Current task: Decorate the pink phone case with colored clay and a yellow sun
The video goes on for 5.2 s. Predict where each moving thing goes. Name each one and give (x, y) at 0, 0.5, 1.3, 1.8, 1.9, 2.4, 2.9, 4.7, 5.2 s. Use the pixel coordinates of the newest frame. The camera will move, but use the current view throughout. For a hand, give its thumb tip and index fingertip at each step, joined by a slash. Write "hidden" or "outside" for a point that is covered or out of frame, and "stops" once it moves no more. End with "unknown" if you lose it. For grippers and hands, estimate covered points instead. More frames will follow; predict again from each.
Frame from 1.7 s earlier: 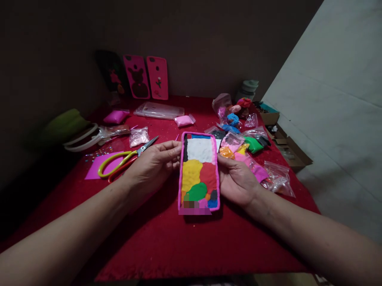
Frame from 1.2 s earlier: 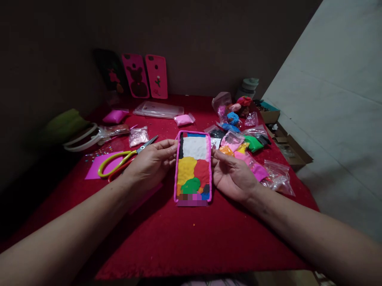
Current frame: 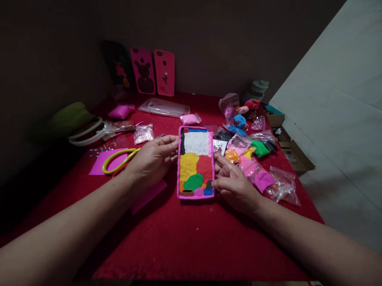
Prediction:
pink phone case covered in multicolored clay: (196, 162) (198, 165) (196, 166) (197, 166) (196, 165) (202, 172) (202, 173) (202, 181) (202, 180)
left hand: (184, 145)/(187, 143) (184, 145)/(185, 144) (186, 147)/(186, 146) (184, 146)/(184, 147) (183, 146)/(183, 145) (184, 152)/(187, 149) stops
right hand: (209, 187)/(202, 156) (211, 188)/(202, 154) (211, 189)/(204, 156) (212, 188)/(206, 157) (213, 184)/(208, 155) (212, 180)/(210, 157) (215, 178)/(215, 159) unknown

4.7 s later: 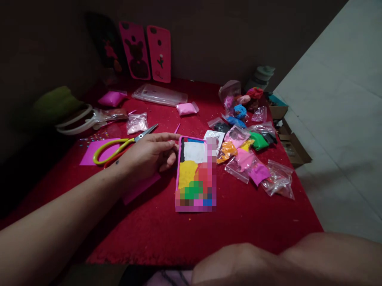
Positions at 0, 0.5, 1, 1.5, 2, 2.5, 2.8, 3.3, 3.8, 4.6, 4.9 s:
pink phone case covered in multicolored clay: (196, 173) (195, 172) (195, 173) (195, 174) (192, 173) (195, 178) (197, 180) (199, 181) stops
left hand: (178, 146)/(183, 140) (178, 146)/(184, 141) (179, 146)/(184, 141) (183, 147)/(186, 140) (183, 147)/(187, 139) (184, 148)/(187, 144) (184, 148)/(186, 150) (185, 149)/(186, 151) (185, 150)/(186, 153) (187, 148)/(180, 155) (188, 150)/(182, 155)

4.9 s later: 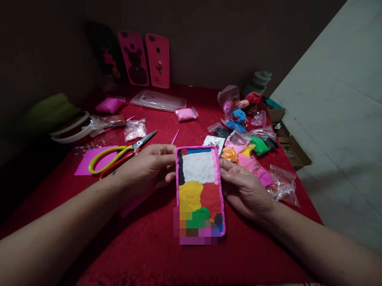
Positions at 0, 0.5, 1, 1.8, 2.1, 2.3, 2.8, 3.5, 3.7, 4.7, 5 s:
pink phone case covered in multicolored clay: (200, 192) (200, 192) (199, 193) (198, 193) (198, 196) (196, 197) (198, 197) (193, 198) stops
left hand: (188, 158)/(182, 163) (184, 150)/(178, 161) stops
right hand: (216, 171)/(210, 164) (217, 172)/(208, 162) (215, 172)/(208, 163) (214, 171)/(209, 169) (212, 172)/(209, 174) (212, 173)/(210, 178) (211, 172)/(210, 177) (211, 176)/(208, 172) (212, 177)/(209, 174) (217, 179)/(212, 173) (216, 180)/(211, 173)

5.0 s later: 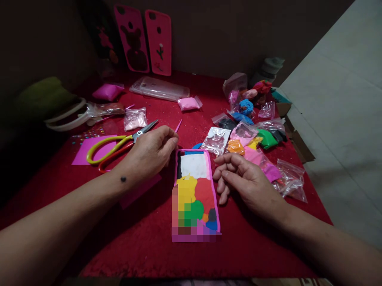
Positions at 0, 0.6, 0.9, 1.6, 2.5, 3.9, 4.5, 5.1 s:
small zip bag of magenta clay: (272, 172) (272, 172) (272, 172) (272, 172) (281, 178) (297, 173) (296, 179) (287, 201)
left hand: (178, 140)/(178, 146) (176, 139)/(177, 142) (174, 133)/(174, 140) (172, 131)/(166, 138) (175, 133)/(170, 141) (178, 135)/(171, 144) stops
right hand: (220, 173)/(215, 166) (225, 169)/(221, 164) (298, 131)/(300, 124) (252, 161)/(261, 153) (263, 152)/(259, 156) (267, 137)/(264, 142) (270, 135)/(265, 137) unknown

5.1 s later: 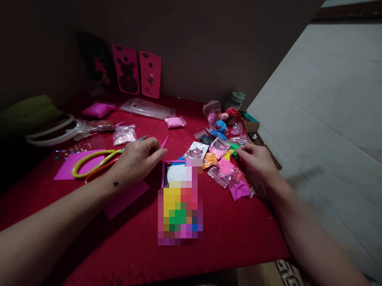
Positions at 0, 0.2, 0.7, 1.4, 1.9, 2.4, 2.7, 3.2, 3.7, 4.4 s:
small zip bag of yellow clay: (228, 155) (228, 155) (230, 155) (223, 159) (218, 226) (236, 265) (244, 267) (252, 283) outside (256, 272)
left hand: (167, 150)/(157, 158) (167, 151)/(158, 158) (166, 151)/(157, 158) (188, 163)/(188, 166) (217, 227)/(205, 238) (226, 264)/(227, 285) (228, 260)/(222, 283) (235, 278)/outside outside outside

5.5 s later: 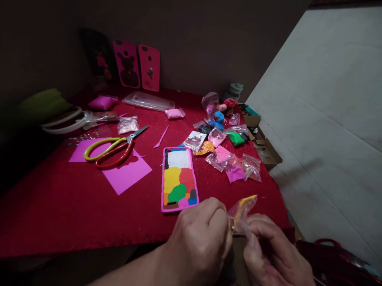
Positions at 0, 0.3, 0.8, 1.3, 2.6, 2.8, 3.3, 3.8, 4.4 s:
small zip bag of yellow clay: (241, 213) (243, 216) (231, 211) (233, 226) (227, 207) stops
left hand: (228, 223)/(230, 246) (223, 219)/(223, 233) (218, 201)/(212, 211) (234, 230)/(221, 237) (213, 215)/(232, 217) (210, 224)/(237, 206) (233, 223)/(240, 203) (230, 220)/(240, 205) (231, 218)/(240, 211)
right hand: (249, 232)/(242, 233) (243, 238)/(234, 231) (263, 215)/(261, 188) unknown

